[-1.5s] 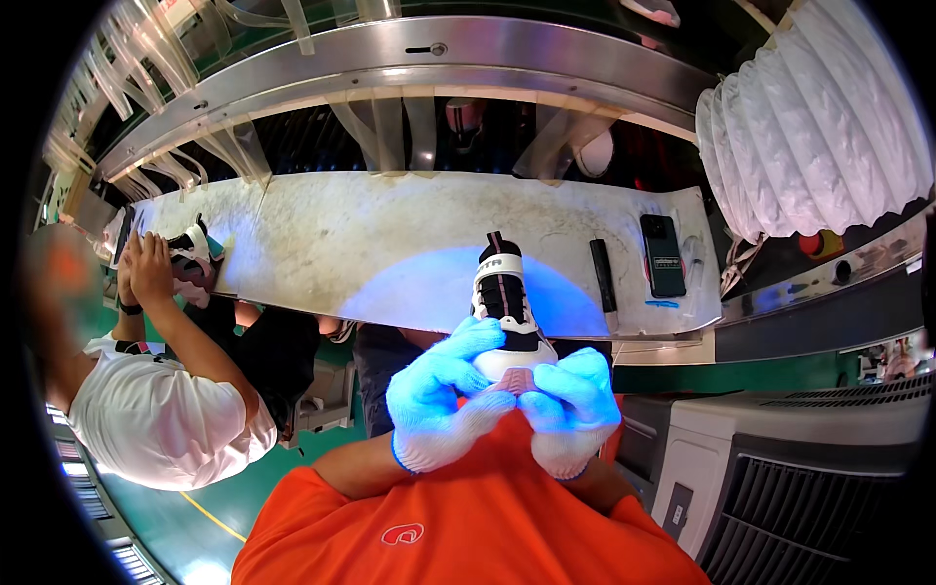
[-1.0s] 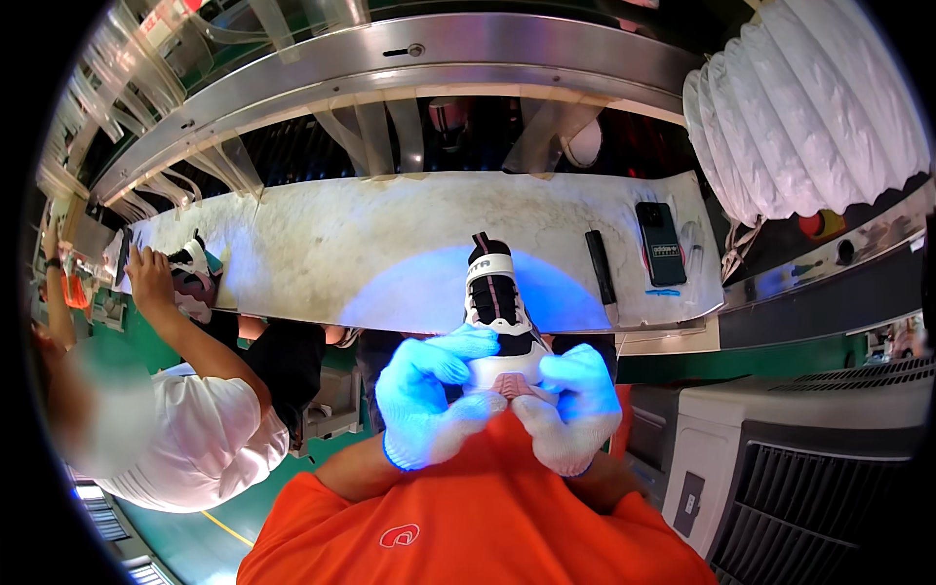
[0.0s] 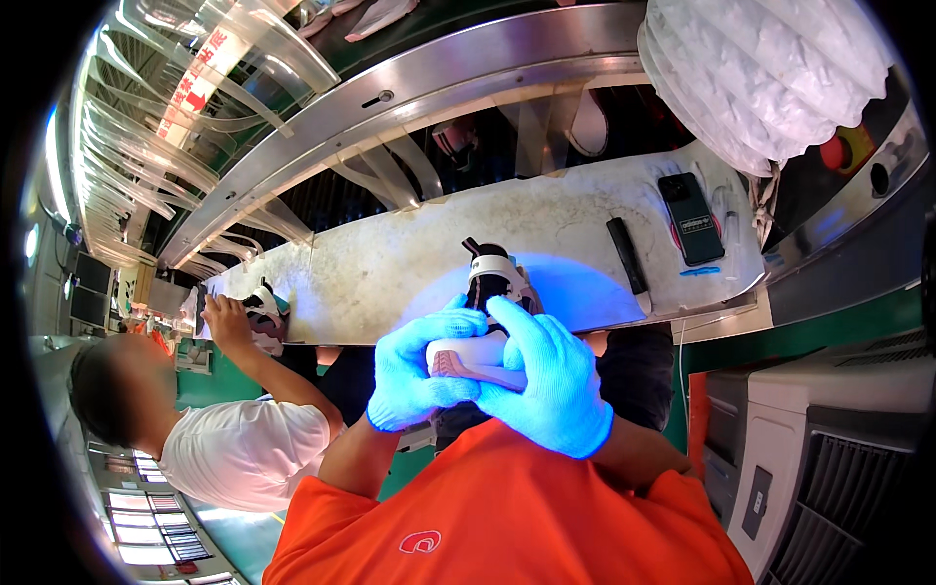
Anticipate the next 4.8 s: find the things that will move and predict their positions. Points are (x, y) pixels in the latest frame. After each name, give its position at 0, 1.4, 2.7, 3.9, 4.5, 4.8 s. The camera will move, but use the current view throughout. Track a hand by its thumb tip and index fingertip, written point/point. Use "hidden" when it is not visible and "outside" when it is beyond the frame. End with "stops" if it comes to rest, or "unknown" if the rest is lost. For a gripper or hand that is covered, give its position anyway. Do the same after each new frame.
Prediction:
pink, white and black sneaker: (487, 319) (484, 315) (466, 312) (486, 303) (465, 306) (472, 306)
left hand: (477, 397)/(470, 330) (469, 371)/(449, 327) (437, 359)/(409, 324) (479, 371)/(442, 316) (445, 353)/(408, 315) (442, 351)/(403, 313)
right hand: (476, 382)/(492, 303) (470, 385)/(513, 338) (463, 371)/(493, 326) (475, 382)/(507, 350) (453, 370)/(485, 300) (463, 373)/(492, 333)

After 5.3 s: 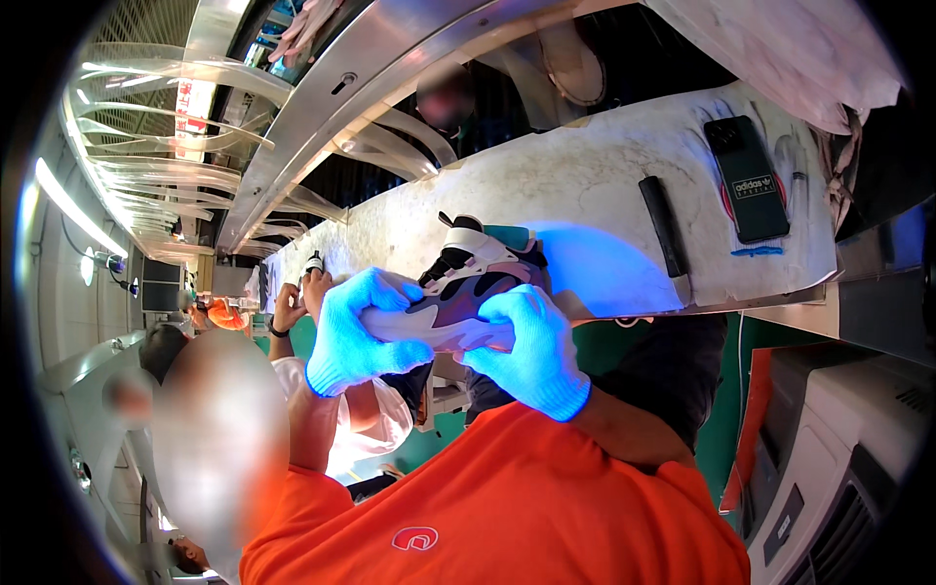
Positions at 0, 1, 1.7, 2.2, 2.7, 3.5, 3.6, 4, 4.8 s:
left hand: (430, 359)/(398, 311) (424, 333)/(394, 291) (424, 330)/(401, 286) (424, 336)/(401, 292) (440, 341)/(409, 289) (442, 361)/(408, 289) (440, 362)/(406, 290) (362, 274)/(384, 276) (415, 339)/(420, 281)
right hand: (465, 351)/(488, 309) (490, 340)/(518, 308) (484, 329)/(509, 309) (486, 331)/(516, 280) (477, 355)/(507, 318) (478, 349)/(506, 317) (477, 348)/(504, 315) (456, 349)/(475, 316) (459, 343)/(473, 314)

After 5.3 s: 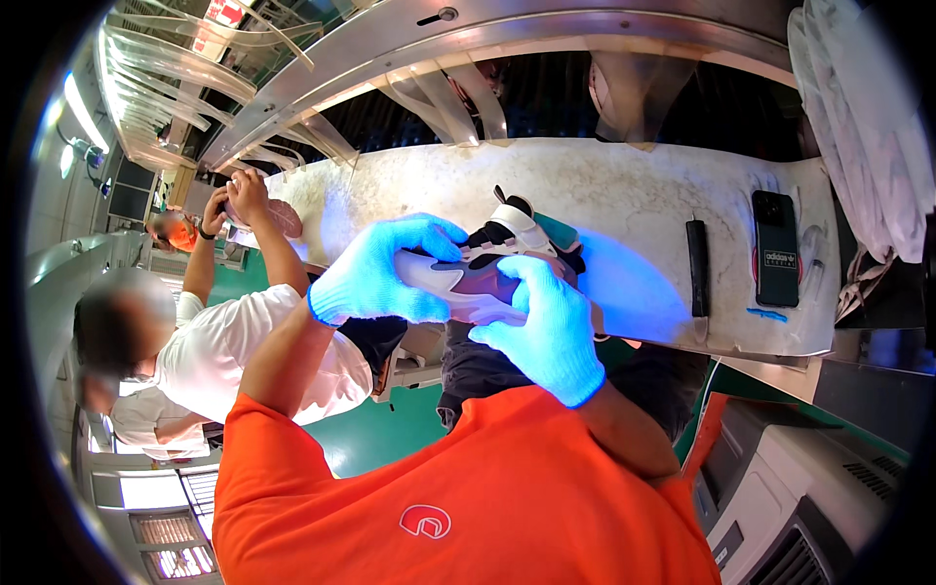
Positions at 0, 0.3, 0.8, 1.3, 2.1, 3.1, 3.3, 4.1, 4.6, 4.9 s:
pink, white and black sneaker: (490, 269) (496, 272) (513, 273) (523, 278) (520, 269) (501, 267) (503, 265) (501, 265) (503, 261) (492, 291)
left hand: (442, 318)/(454, 258) (458, 325)/(463, 258) (478, 323)/(471, 258) (492, 315)/(473, 261) (476, 318)/(471, 263) (474, 315)/(474, 253) (486, 313)/(475, 258) (484, 311)/(482, 242) (506, 299)/(471, 251) (495, 297)/(483, 247)
right hand: (475, 331)/(505, 267) (484, 330)/(519, 264) (491, 327)/(532, 259) (511, 338)/(550, 309) (511, 321)/(549, 286) (495, 316)/(523, 269) (496, 315)/(525, 267) (491, 318)/(516, 271) (491, 314)/(513, 264) (516, 335)/(552, 270)

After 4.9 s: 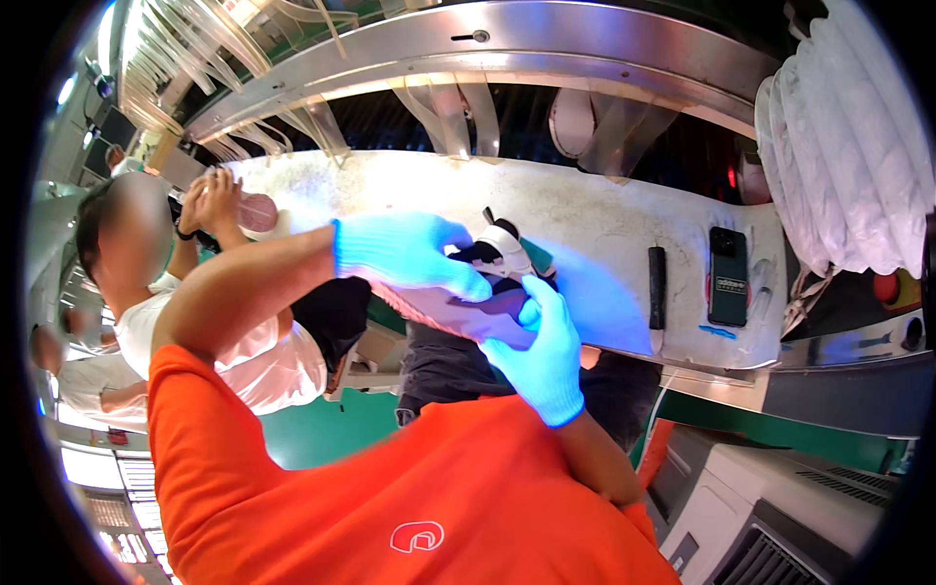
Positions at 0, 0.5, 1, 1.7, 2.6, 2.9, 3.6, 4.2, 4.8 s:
pink, white and black sneaker: (471, 290) (552, 290) (559, 323) (451, 326) (527, 345) (530, 343) (543, 332) (540, 328) (523, 328)
left hand: (479, 291)/(466, 249) (522, 361)/(520, 313) (540, 389)/(529, 355) (452, 410)/(424, 381) (488, 434)/(482, 420) (516, 443)/(498, 412) (535, 440)/(542, 409) (519, 419)/(535, 354) (511, 399)/(489, 368)
right hand: (487, 335)/(528, 276) (547, 339)/(571, 290) (531, 369)/(574, 277) (398, 407)/(446, 333) (483, 435)/(504, 398) (497, 439)/(510, 407) (532, 437)/(557, 388) (522, 419)/(564, 362) (487, 401)/(531, 354)

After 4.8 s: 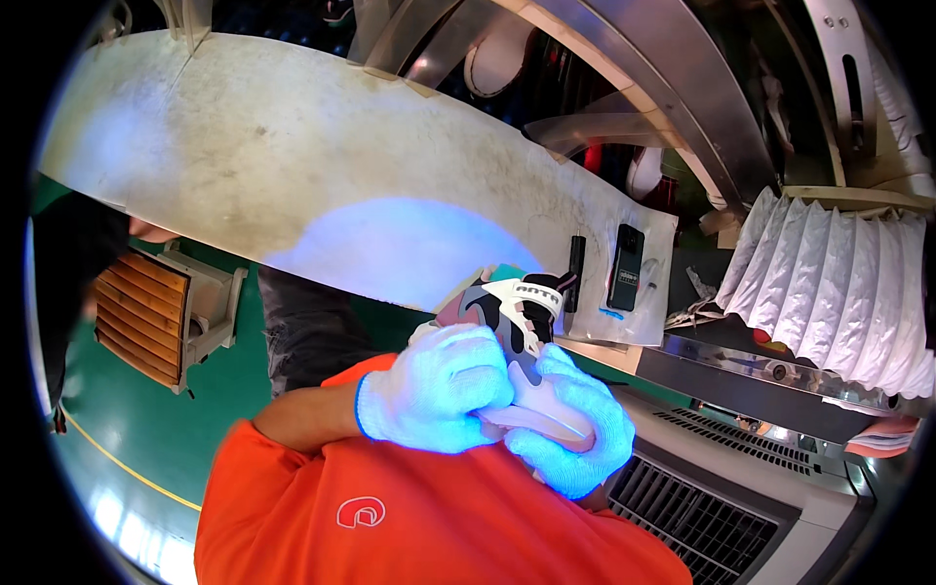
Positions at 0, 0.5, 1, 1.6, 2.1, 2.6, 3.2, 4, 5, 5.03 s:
pink, white and black sneaker: (515, 351) (544, 349) (472, 250) (481, 272) (482, 268) (494, 268) (473, 263) (494, 220) (559, 278) (556, 278)
left hand: (501, 420)/(490, 402) (539, 416)/(554, 369) (511, 351)/(539, 305) (442, 320)/(458, 281) (452, 320)/(464, 280) (471, 317)/(490, 269) (475, 308)/(505, 266) (477, 288)/(526, 192) (518, 318)/(546, 210) (516, 322)/(545, 212)
right hand: (502, 439)/(543, 386) (552, 427)/(578, 387) (504, 351)/(509, 305) (490, 331)/(512, 281) (484, 334)/(504, 282) (511, 333)/(515, 285) (504, 275)/(506, 259) (521, 183)/(473, 171) (596, 364)/(610, 197) (584, 367)/(601, 200)

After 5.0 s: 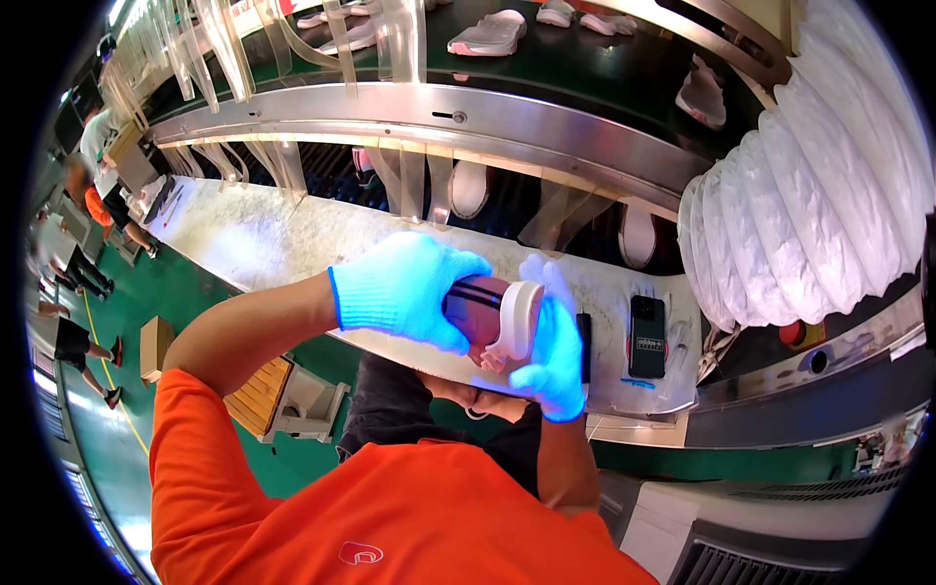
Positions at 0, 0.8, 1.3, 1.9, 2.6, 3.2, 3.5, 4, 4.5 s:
pink, white and black sneaker: (493, 317) (487, 335) (494, 342) (528, 353) (427, 319) (409, 323) (410, 322) (407, 324) (390, 342)
black-handled scraper tool: (585, 348) (585, 348) (585, 348) (585, 348) (585, 348) (495, 305) (464, 295) (468, 301) (443, 295)
left hand: (460, 349)/(480, 274) (451, 366)/(475, 292) (460, 367)/(493, 297) (486, 383)/(510, 322) (411, 397)/(397, 273) (373, 380)/(384, 280) (384, 385)/(393, 281) (395, 390)/(404, 285) (411, 382)/(409, 309)
right hand: (513, 381)/(544, 263) (476, 390)/(521, 299) (483, 402)/(528, 310) (566, 366)/(581, 301) (534, 360)/(584, 322) (513, 266)/(499, 278) (512, 246)/(475, 265) (525, 265)/(487, 279) (484, 234)/(432, 263)

